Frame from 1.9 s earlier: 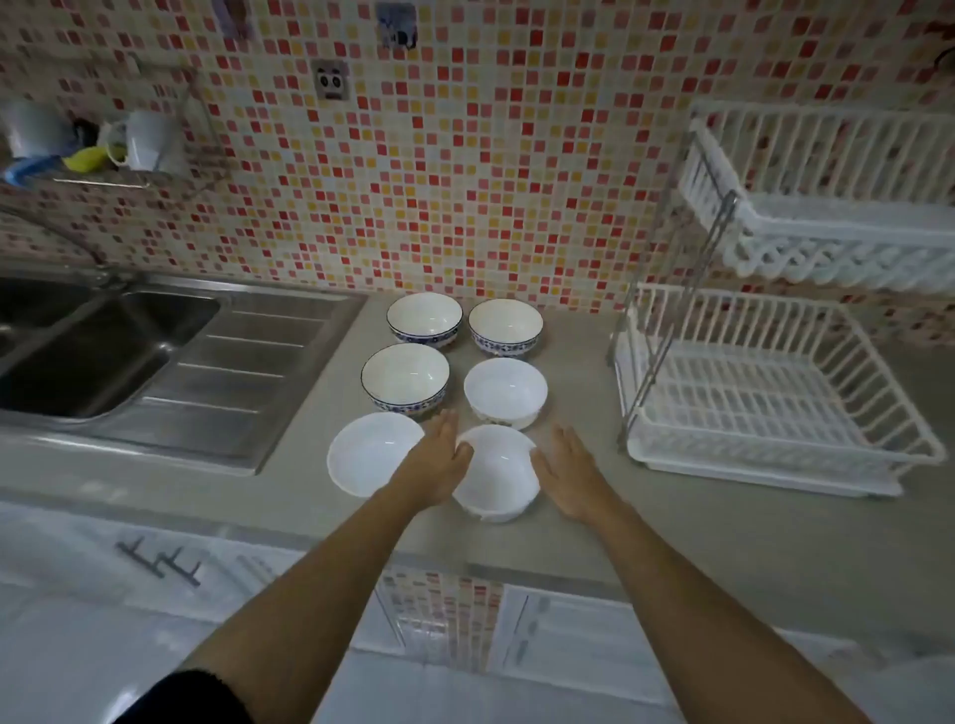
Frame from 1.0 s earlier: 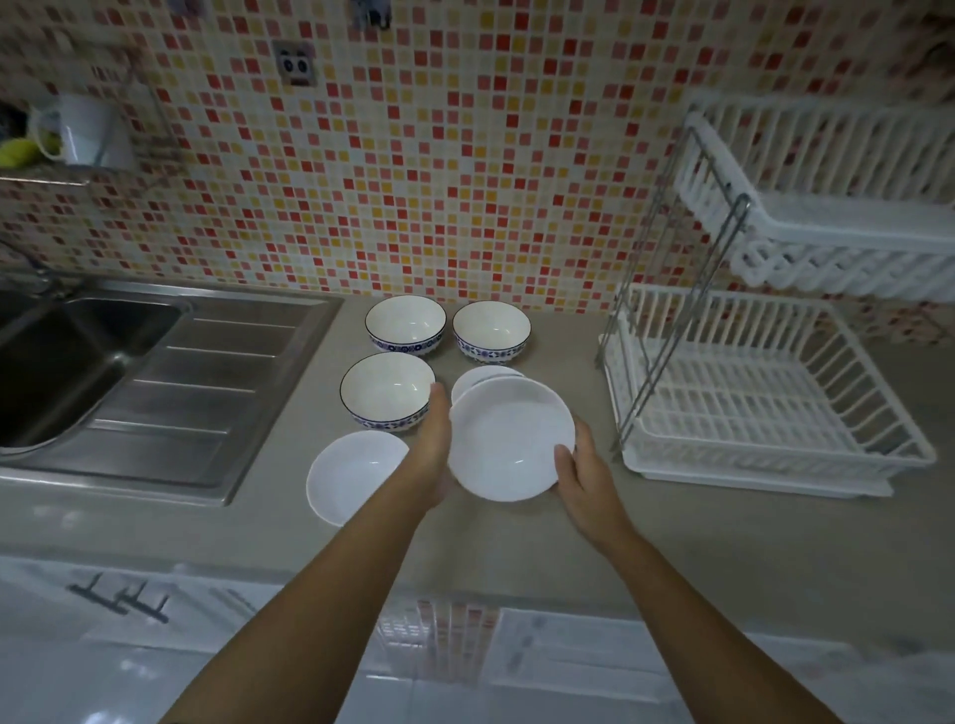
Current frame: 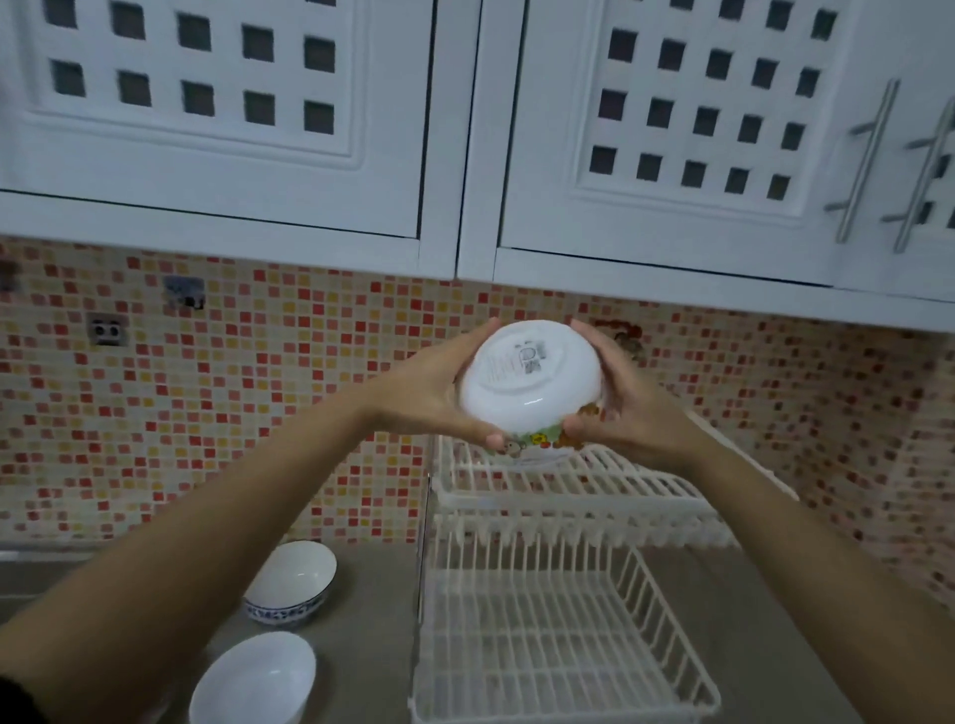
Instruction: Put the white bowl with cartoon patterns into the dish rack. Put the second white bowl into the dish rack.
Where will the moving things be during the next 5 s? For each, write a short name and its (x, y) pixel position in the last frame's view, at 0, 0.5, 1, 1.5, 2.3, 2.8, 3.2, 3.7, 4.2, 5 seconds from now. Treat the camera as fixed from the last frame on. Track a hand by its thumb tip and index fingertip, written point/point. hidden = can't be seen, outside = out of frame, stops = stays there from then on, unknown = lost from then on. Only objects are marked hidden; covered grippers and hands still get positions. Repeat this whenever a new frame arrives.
white bowl with cartoon patterns: (530, 385) (516, 424) (508, 433) (501, 453) stops
white bowl with cartoon patterns: outside outside outside outside outside outside outside (388, 357) (529, 385) (516, 431)
left hand: (511, 440)/(518, 326) (517, 451)/(509, 389) (511, 456)/(492, 407) (506, 436)/(490, 373) outside outside outside/(39, 570) (351, 340)/(373, 336) (524, 402)/(520, 342) (508, 442)/(502, 409)
right hand: (554, 431)/(566, 324) (532, 454)/(524, 378) (530, 456)/(518, 393) (535, 429)/(530, 373) outside outside (177, 610)/(196, 573) (457, 341)/(450, 323) (553, 434)/(535, 361) (540, 464)/(523, 391)

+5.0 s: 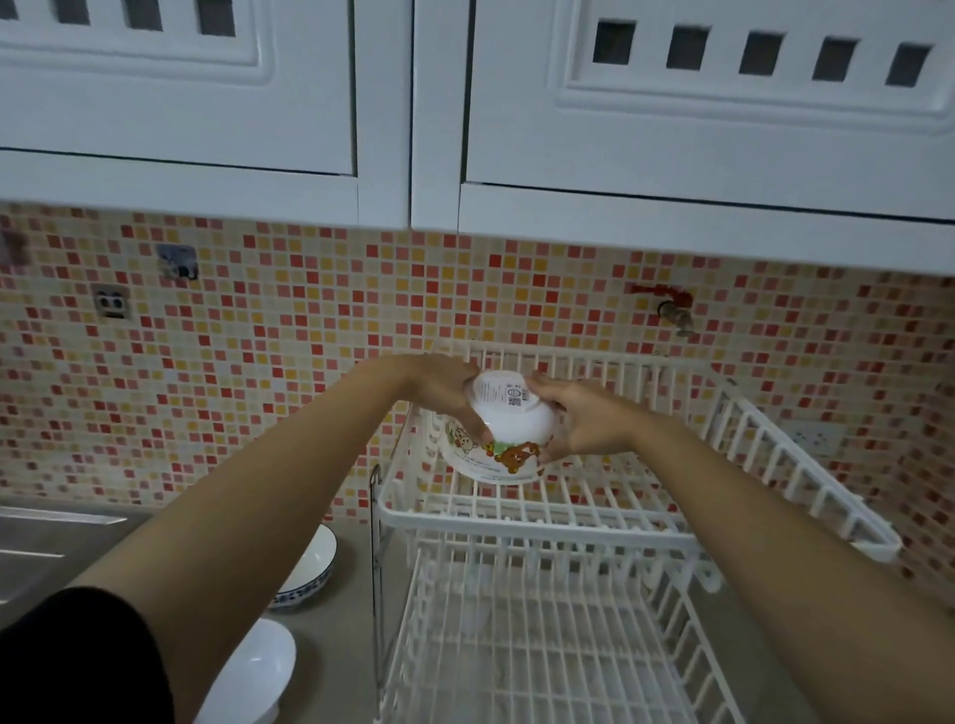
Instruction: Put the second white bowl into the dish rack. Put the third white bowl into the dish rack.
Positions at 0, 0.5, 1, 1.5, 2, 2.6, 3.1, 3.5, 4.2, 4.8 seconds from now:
white bowl with cartoon patterns: (504, 424) (480, 430) (480, 430) (480, 430) (480, 430) (480, 430) (480, 430) hidden hidden hidden
white bowl with cartoon and lettering: (251, 673) (251, 673) (251, 673) (243, 679) (231, 612) (217, 376) (514, 384) (518, 426) (511, 424) (510, 425)
left hand: (494, 437)/(497, 394) (412, 363)/(408, 304) (131, 579)/(151, 549) (163, 704)/(164, 693) (139, 590)/(169, 593) (103, 358)/(201, 305) (490, 449)/(489, 297) (499, 484)/(496, 353) (501, 474)/(484, 344) (294, 372)/(290, 326)
right hand: (538, 464)/(525, 372) (449, 367)/(480, 296) (193, 600)/(247, 538) (271, 665)/(310, 644) (273, 612)/(290, 589) (191, 422)/(309, 320) (515, 479)/(553, 310) (546, 495)/(545, 357) (540, 487)/(540, 355) (294, 420)/(345, 326)

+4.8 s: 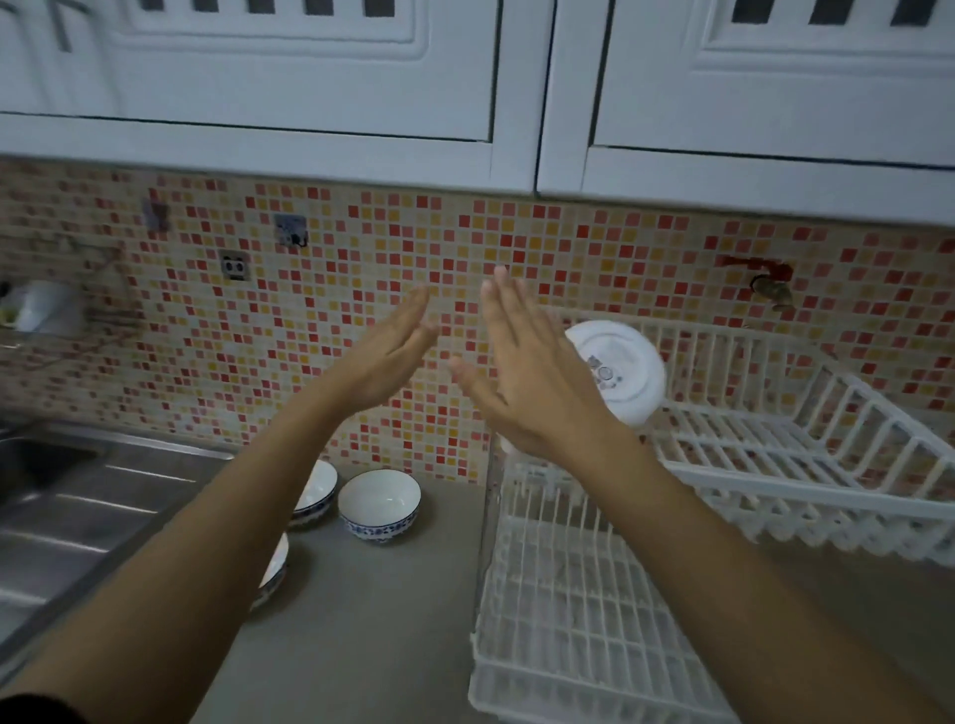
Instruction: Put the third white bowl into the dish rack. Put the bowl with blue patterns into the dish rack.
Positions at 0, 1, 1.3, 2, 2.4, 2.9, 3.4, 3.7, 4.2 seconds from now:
bowl with blue floral patterns: (272, 569) (260, 579) (265, 581) (284, 477) (409, 330) (769, 304) (835, 329) (782, 358) (761, 394)
left hand: (429, 319)/(419, 280) (190, 554)/(180, 551) (175, 568)/(179, 572) (200, 401)/(249, 440) (331, 219)/(413, 261) (764, 285)/(767, 278) (813, 366)/(828, 250) (761, 402)/(766, 309) (734, 415)/(737, 351)
right hand: (444, 354)/(482, 276) (253, 567)/(298, 560) (270, 589)/(287, 578) (316, 472)/(328, 424) (571, 265)/(507, 246) (874, 286)/(813, 271) (862, 378)/(894, 299) (793, 413)/(815, 332) (773, 429)/(780, 369)

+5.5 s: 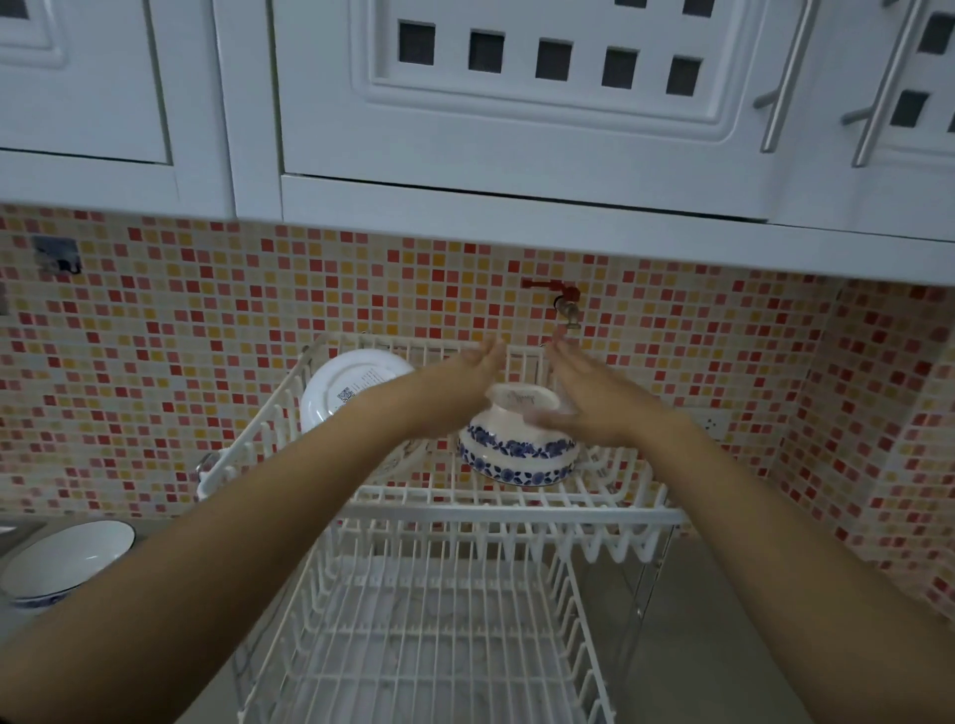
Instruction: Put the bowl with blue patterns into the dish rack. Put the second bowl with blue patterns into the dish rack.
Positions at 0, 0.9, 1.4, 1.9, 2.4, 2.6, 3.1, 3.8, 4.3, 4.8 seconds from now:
bowl with blue geometric band: (74, 563) (74, 563) (74, 563) (64, 564) (33, 506) (27, 496) outside (277, 370) (537, 365) (541, 410)
left hand: (489, 395)/(506, 331) outside outside outside/(9, 573) outside outside outside (246, 476)/(265, 282) (528, 443)/(509, 294) (527, 456)/(529, 353)
right hand: (522, 416)/(548, 334) (58, 604)/(124, 544) (70, 549)/(124, 516) (96, 549)/(133, 526) (94, 488)/(113, 488) (97, 470)/(112, 467) (37, 492)/(52, 433) (268, 499)/(365, 236) (524, 446)/(566, 305) (545, 467)/(549, 354)

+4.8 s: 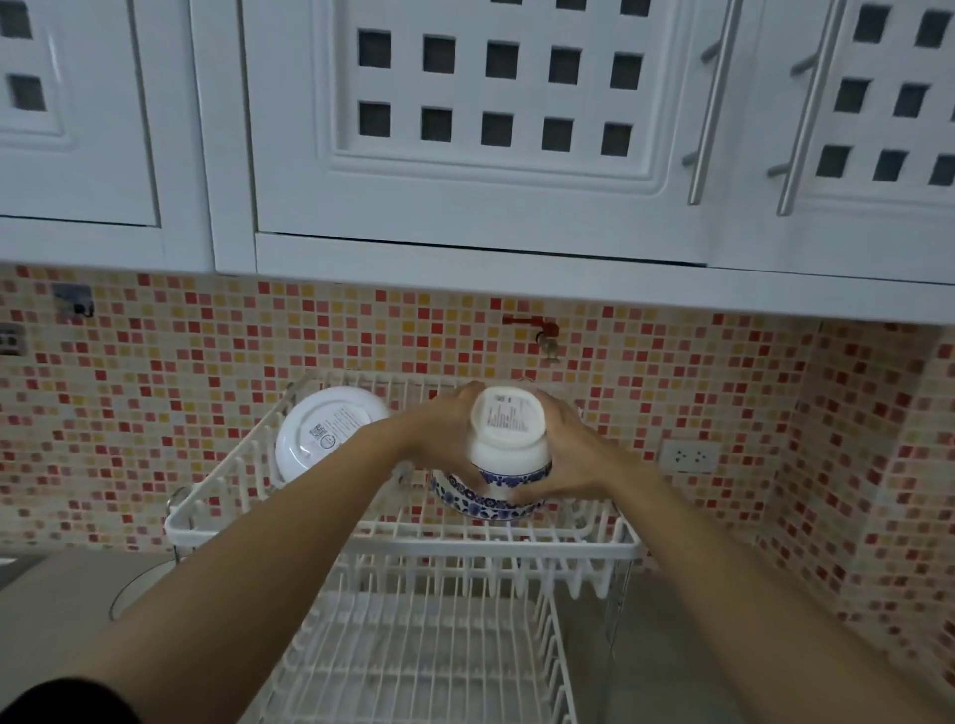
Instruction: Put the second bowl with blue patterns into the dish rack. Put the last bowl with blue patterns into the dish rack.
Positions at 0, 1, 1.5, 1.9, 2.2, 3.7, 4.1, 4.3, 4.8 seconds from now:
bowl with blue geometric band: (504, 445) (495, 453) (476, 471) stops
bowl with blue floral patterns: (140, 591) (140, 591) (140, 591) (140, 591) (140, 591) outside outside (190, 402) (473, 412)
left hand: (489, 491)/(496, 389) (487, 495)/(504, 426) (458, 407)/(461, 340) (123, 408)/(134, 369) outside outside outside (77, 331)/(193, 339) (449, 439)/(468, 329)
right hand: (506, 501)/(514, 390) (499, 492)/(499, 413) (484, 427)/(514, 355) (121, 480)/(207, 397) outside/(68, 494) (12, 523)/(47, 495) outside/(56, 387) (201, 343)/(228, 348) (472, 470)/(498, 371)

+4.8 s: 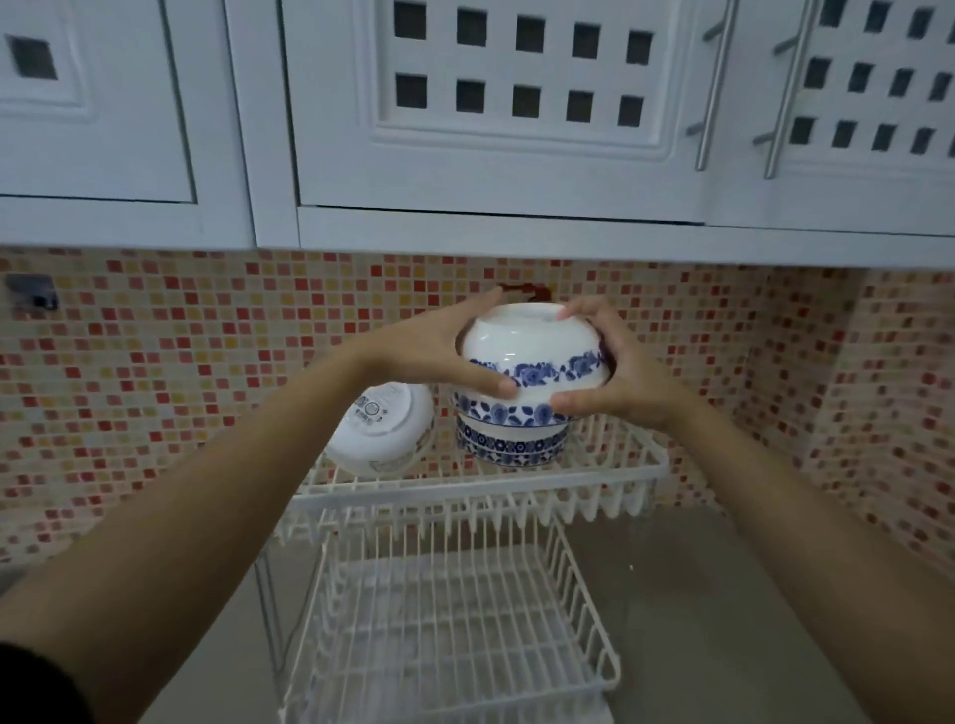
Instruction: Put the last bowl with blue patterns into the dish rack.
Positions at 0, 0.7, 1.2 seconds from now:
bowl with blue floral patterns: (531, 363) (536, 397) (535, 405)
left hand: (515, 387)/(508, 291) (523, 448)/(513, 341) (524, 464)/(505, 346)
right hand: (547, 409)/(553, 324) (549, 461)/(536, 345) (550, 464)/(540, 349)

